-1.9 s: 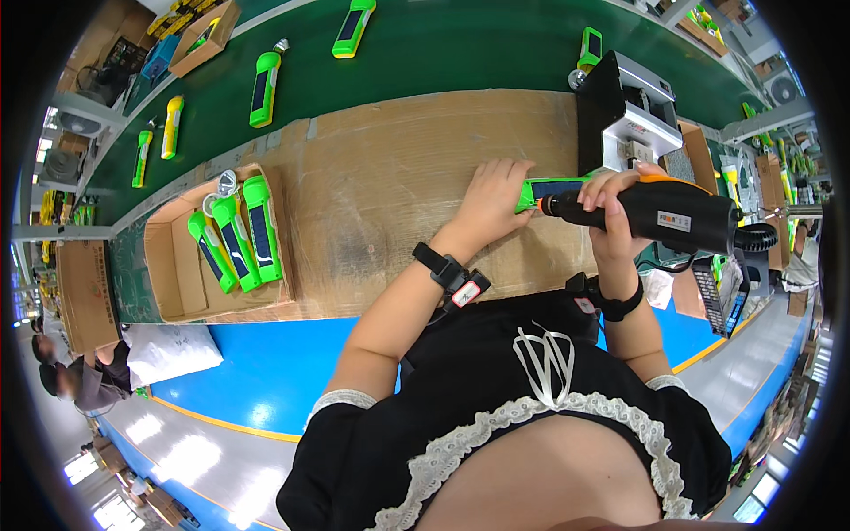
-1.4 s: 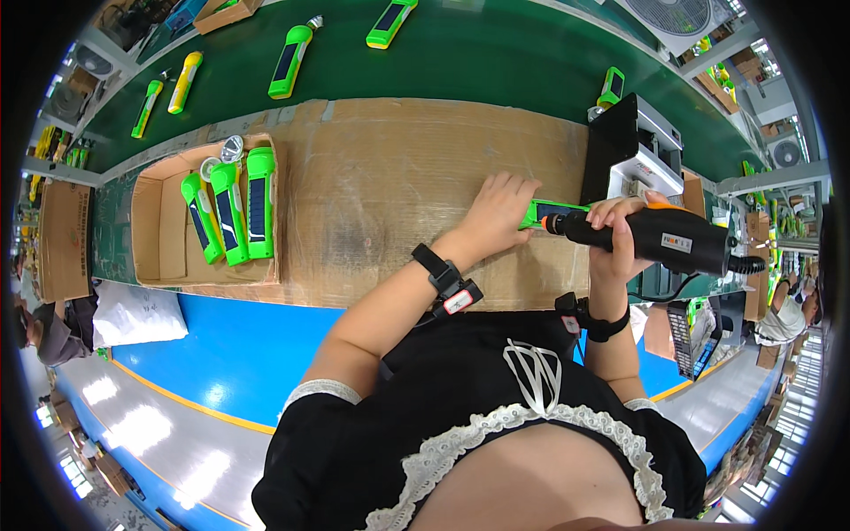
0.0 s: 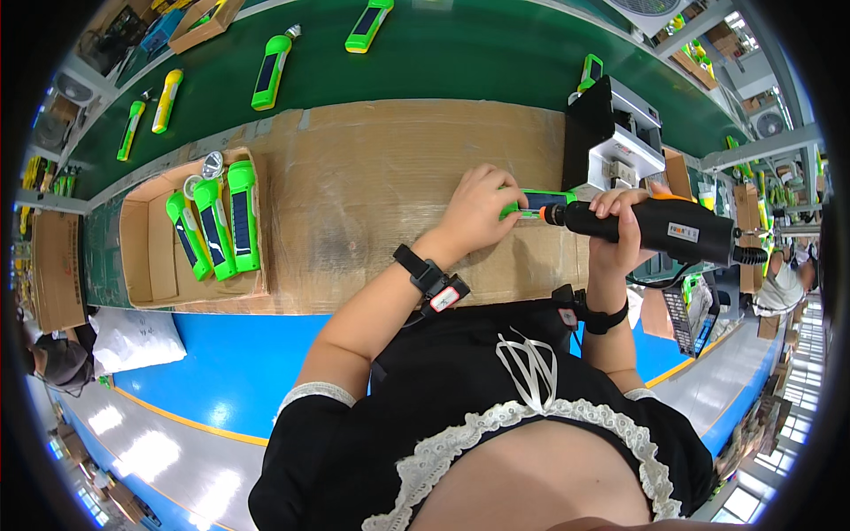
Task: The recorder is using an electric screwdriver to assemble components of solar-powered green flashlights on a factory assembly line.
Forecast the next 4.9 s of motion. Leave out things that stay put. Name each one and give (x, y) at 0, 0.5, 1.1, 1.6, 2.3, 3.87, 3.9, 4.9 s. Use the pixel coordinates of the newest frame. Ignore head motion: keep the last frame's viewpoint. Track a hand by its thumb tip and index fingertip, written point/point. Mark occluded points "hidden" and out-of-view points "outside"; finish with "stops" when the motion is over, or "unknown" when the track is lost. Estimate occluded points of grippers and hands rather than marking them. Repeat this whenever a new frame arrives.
black electric screwdriver: (651, 226) (642, 224) (631, 221) (631, 218) (606, 206) (638, 186) (636, 182) (632, 172)
green solar flashlight: (529, 203) (527, 202) (524, 203) (522, 203) (517, 205) (541, 221) (538, 219) (534, 228)
left hand: (514, 217)/(519, 204) (518, 217)/(517, 208) (520, 221)/(519, 206) (516, 225)/(519, 187) (516, 223)/(517, 189) (488, 222)/(515, 176) (488, 221)/(515, 176) (501, 233)/(528, 194)

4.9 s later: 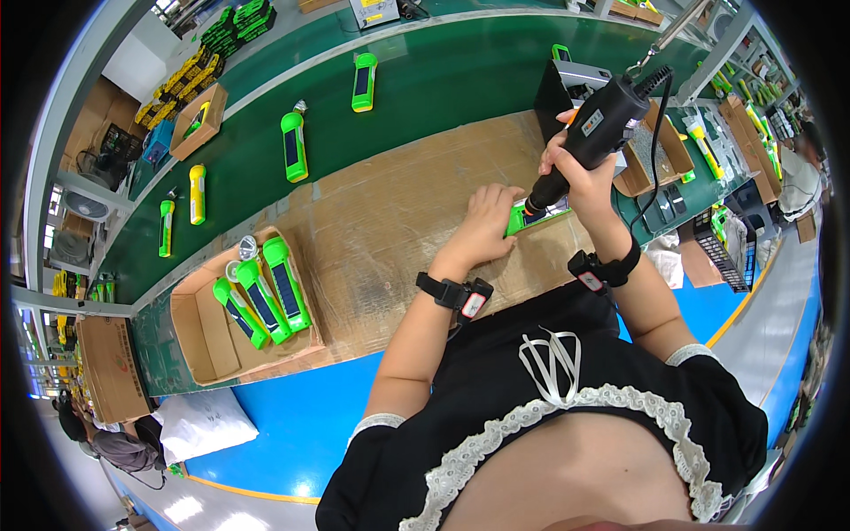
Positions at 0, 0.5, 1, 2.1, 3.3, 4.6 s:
black electric screwdriver: (591, 135) (587, 131) (543, 138) (682, 240) (677, 156) (677, 229)
green solar flashlight: (523, 216) (523, 214) (529, 207) (495, 176) (516, 91) (516, 91)
green solar flashlight: (364, 81) (364, 81) (364, 81) (364, 81) (374, 150) (525, 258)
green solar flashlight: (294, 146) (294, 146) (294, 146) (294, 146) (348, 149) (423, 245)
left hand: (512, 236)/(522, 193) (512, 234)/(516, 192) (512, 227)/(501, 193) (482, 225)/(462, 209) (384, 179)/(353, 170) (567, 267)/(545, 243)
right hand: (554, 151)/(559, 115) (545, 148)/(554, 115) (502, 164)/(513, 139) (637, 244)/(654, 210) (646, 144)/(665, 121) (644, 229)/(657, 191)

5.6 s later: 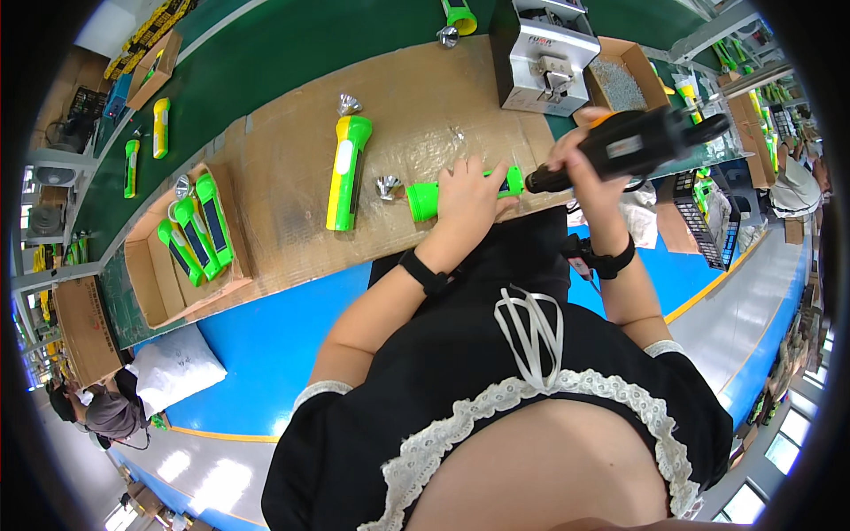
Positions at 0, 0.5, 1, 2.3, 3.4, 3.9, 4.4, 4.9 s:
black electric screwdriver: (618, 149) (627, 38) (637, 132) (654, 69) (573, 156) (551, 132) (662, 70) (616, 50)
green solar flashlight: (464, 192) (469, 191) (468, 195) (479, 186) (457, 178) (467, 182) (492, 173) (488, 171)
left hand: (513, 202)/(499, 167) (512, 200)/(502, 170) (513, 201)/(503, 171) (474, 206)/(465, 166) (475, 190)/(463, 157) (466, 188)/(461, 167) (462, 191)/(457, 155) (464, 193)/(456, 157)
right hand: (566, 151)/(585, 111) (594, 28)/(608, 6) (588, 129)/(603, 88) (616, 50)/(638, 33) (513, 152)/(537, 109) (488, 147)/(506, 105) (628, 46)/(655, 35) (586, 44)/(589, 21)

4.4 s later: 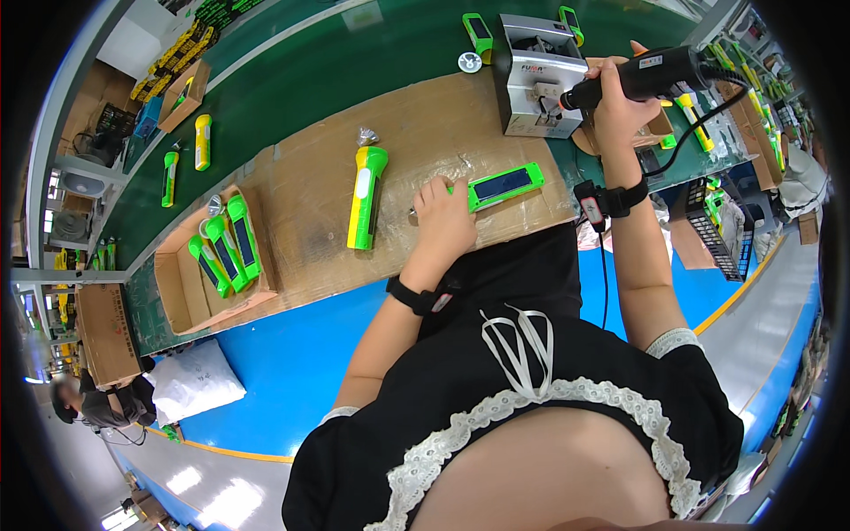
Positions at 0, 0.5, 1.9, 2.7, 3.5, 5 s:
black electric screwdriver: (637, 77) (593, 66) (517, 107) (638, 82) (616, 108) (588, 165)
green solar flashlight: (486, 190) (485, 190) (494, 193) (436, 95) (448, 28) (448, 28)
green solar flashlight: (365, 196) (365, 196) (365, 196) (365, 196) (410, 221) (465, 201)
left hand: (470, 214)/(464, 180) (472, 215)/(463, 182) (482, 207)/(473, 184) (414, 128)/(409, 129) (417, 230)/(405, 204) (490, 215)/(471, 196)
right hand: (604, 60)/(627, 45) (564, 65)/(566, 43) (478, 138)/(478, 104) (600, 67)/(622, 51) (570, 112)/(581, 76) (536, 168)/(554, 139)

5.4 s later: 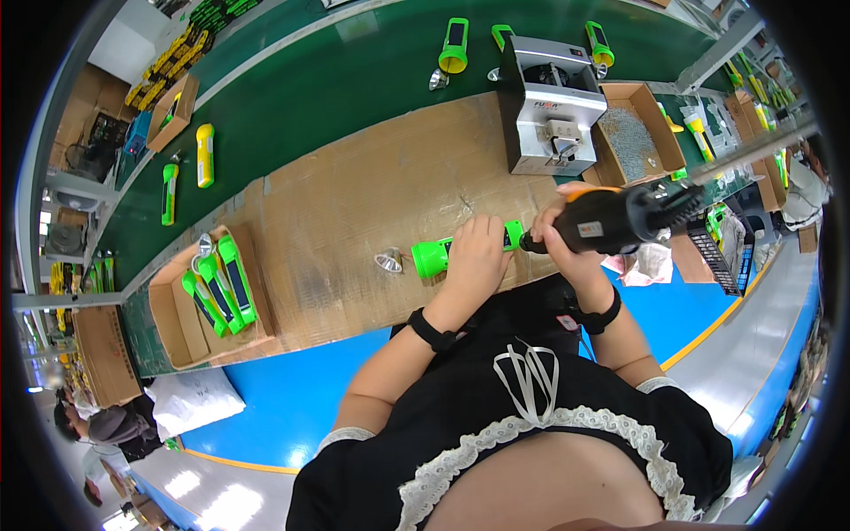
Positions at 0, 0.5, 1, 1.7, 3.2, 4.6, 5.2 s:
black electric screwdriver: (600, 223) (662, 204) (666, 208) (671, 207) (638, 127) (646, 193) (633, 115)
green solar flashlight: (454, 45) (458, 37) outside (477, 21) (477, 56) stops
left hand: (511, 256)/(496, 230) (473, 62)/(440, 57) (475, 55)/(440, 16) (463, 76)/(441, 39) (512, 261)/(502, 226) (521, 255)/(512, 227) (459, 273)/(444, 243)
right hand: (539, 226)/(560, 183) (616, 190)/(652, 155) (623, 197)/(659, 166) (631, 192)/(668, 166) (610, 123)/(613, 86) (602, 176)/(633, 134) (602, 110)/(612, 82)

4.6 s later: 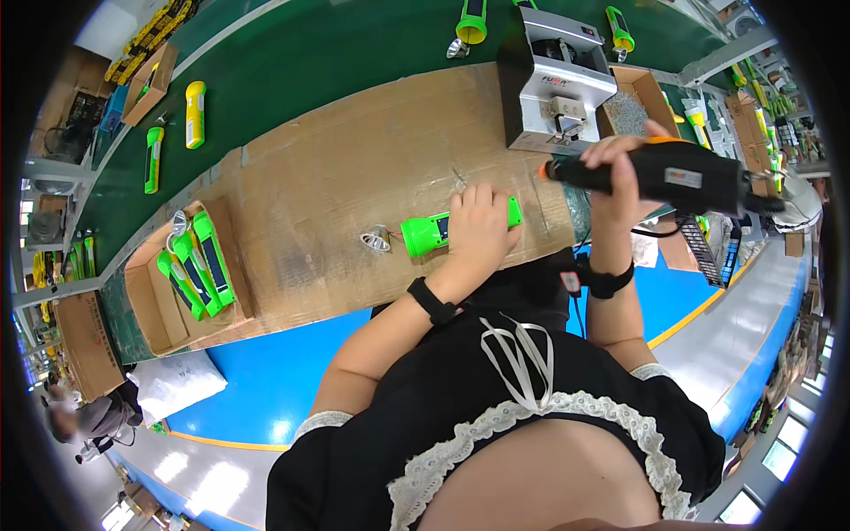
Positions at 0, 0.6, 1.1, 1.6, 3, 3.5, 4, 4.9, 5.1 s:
black electric screwdriver: (657, 177) (649, 96) (561, 255) (535, 230) (544, 186) (657, 90) (618, 152) (506, 134) (497, 132)
left hand: (515, 227)/(507, 197) (450, 243)/(436, 211) (450, 236)/(436, 206) (450, 233)/(437, 206) (429, 232)/(425, 202) (446, 239)/(441, 204) (452, 244)/(450, 203) (444, 239)/(447, 205) (441, 240)/(443, 205)
right hand: (614, 153)/(647, 116) (618, 87)/(629, 60) (505, 253)/(532, 184) (459, 227)/(481, 186) (472, 208)/(493, 153) (625, 72)/(651, 60) (575, 152)/(592, 109) (453, 174)/(455, 134) (445, 173)/(446, 133)

